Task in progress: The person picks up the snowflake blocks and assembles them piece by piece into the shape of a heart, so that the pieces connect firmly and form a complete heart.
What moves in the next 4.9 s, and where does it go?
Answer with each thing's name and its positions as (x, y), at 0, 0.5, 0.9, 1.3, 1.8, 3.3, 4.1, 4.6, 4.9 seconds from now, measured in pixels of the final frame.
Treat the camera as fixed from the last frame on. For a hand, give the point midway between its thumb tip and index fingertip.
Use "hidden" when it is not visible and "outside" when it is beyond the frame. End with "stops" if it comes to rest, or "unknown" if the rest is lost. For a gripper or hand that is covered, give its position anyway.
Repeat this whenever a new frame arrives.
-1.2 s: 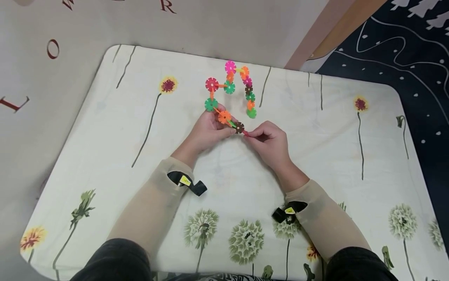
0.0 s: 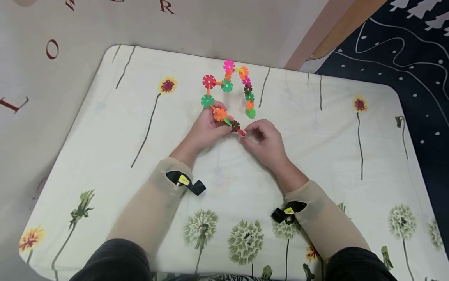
orange snowflake block: hidden (232, 118) (232, 118) (232, 119) (241, 136) (247, 133) stops
right hand: (238, 135) (228, 139) (225, 142) (223, 143) (232, 136) (240, 131) stops

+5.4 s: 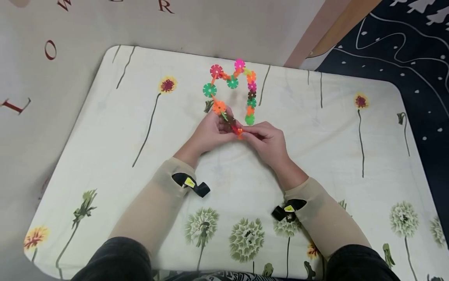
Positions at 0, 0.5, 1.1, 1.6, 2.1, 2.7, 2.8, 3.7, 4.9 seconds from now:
colorful snowflake block chain: (232, 87) (234, 89) (241, 96) (240, 96) (241, 95) (257, 94) (260, 94) (263, 94) (250, 96)
right hand: (237, 130) (242, 123) (249, 115) (246, 126) (248, 128) (247, 120) (246, 121) (244, 124) (252, 116)

